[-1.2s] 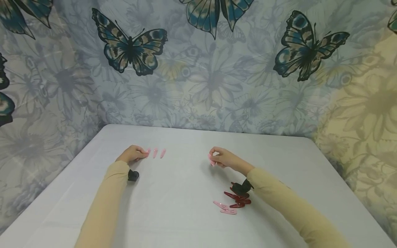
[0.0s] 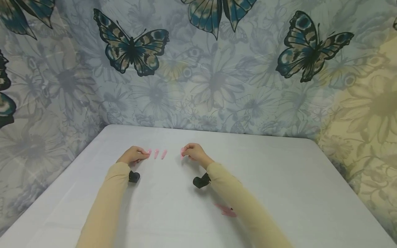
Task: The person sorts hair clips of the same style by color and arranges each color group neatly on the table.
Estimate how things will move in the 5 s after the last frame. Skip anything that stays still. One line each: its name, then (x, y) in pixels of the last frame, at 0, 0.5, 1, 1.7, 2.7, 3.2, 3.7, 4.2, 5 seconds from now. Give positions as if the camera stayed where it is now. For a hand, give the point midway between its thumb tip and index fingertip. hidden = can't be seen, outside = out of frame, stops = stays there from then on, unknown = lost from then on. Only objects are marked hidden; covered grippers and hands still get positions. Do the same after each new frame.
pink hair clip: (183, 154) (176, 154) (173, 153) stops
right hand: (188, 153) (182, 153) (180, 152) (179, 155) (182, 154) (193, 155) (207, 176) (220, 193) (234, 209)

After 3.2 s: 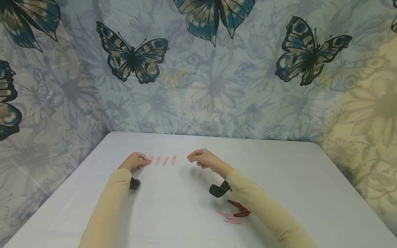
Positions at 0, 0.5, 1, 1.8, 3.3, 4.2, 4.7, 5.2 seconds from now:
pink hair clip: (225, 215) (225, 215) (225, 215) (223, 213) (220, 195) (209, 176) (204, 166) (198, 157)
right hand: (193, 161) (207, 181) (221, 198) (235, 215) (225, 197) (211, 175) (208, 166) (202, 157)

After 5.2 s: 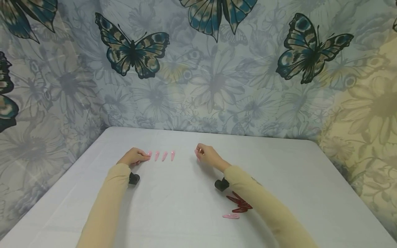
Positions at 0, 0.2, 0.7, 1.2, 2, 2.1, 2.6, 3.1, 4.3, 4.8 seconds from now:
pink hair clip: (198, 154) (195, 151) (192, 148) (183, 151) (180, 154) stops
right hand: (201, 154) (199, 151) (196, 148) (188, 151) (185, 154) (185, 155) (185, 155) (188, 153) (229, 176) (242, 201)

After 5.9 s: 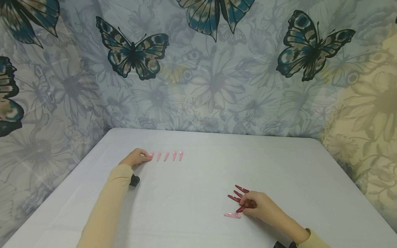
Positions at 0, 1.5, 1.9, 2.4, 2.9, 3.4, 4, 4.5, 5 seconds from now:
pink hair clip: (233, 215) (231, 213) (231, 216) (235, 214) (235, 212) (234, 209) (234, 194) (228, 178) (222, 168)
right hand: (247, 212) (241, 217) (243, 218) (243, 217) (243, 214) (239, 209) (240, 194) (231, 177) (226, 168)

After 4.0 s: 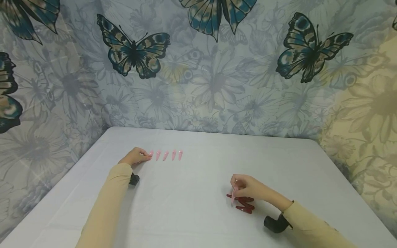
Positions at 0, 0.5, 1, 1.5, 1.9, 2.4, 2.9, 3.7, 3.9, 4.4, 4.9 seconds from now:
pink hair clip: (234, 193) (228, 178) (222, 167) (214, 158) (207, 157) (197, 154) (189, 154) stops
right hand: (239, 194) (231, 177) (226, 167) (217, 158) (210, 156) (202, 153) (194, 154) stops

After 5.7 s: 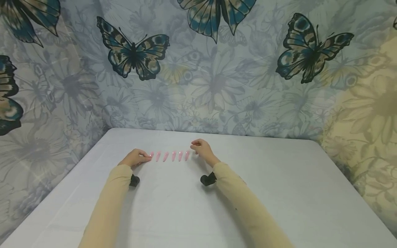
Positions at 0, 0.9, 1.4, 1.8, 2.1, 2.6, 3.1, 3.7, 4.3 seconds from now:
left hand: (155, 160) (154, 162) (153, 162) (154, 162) (155, 161) (154, 159) (176, 145) (246, 180) (251, 193)
right hand: (196, 145) (202, 157) (219, 167) (235, 173) (243, 179) (255, 187) (257, 193) (256, 198) (254, 202)

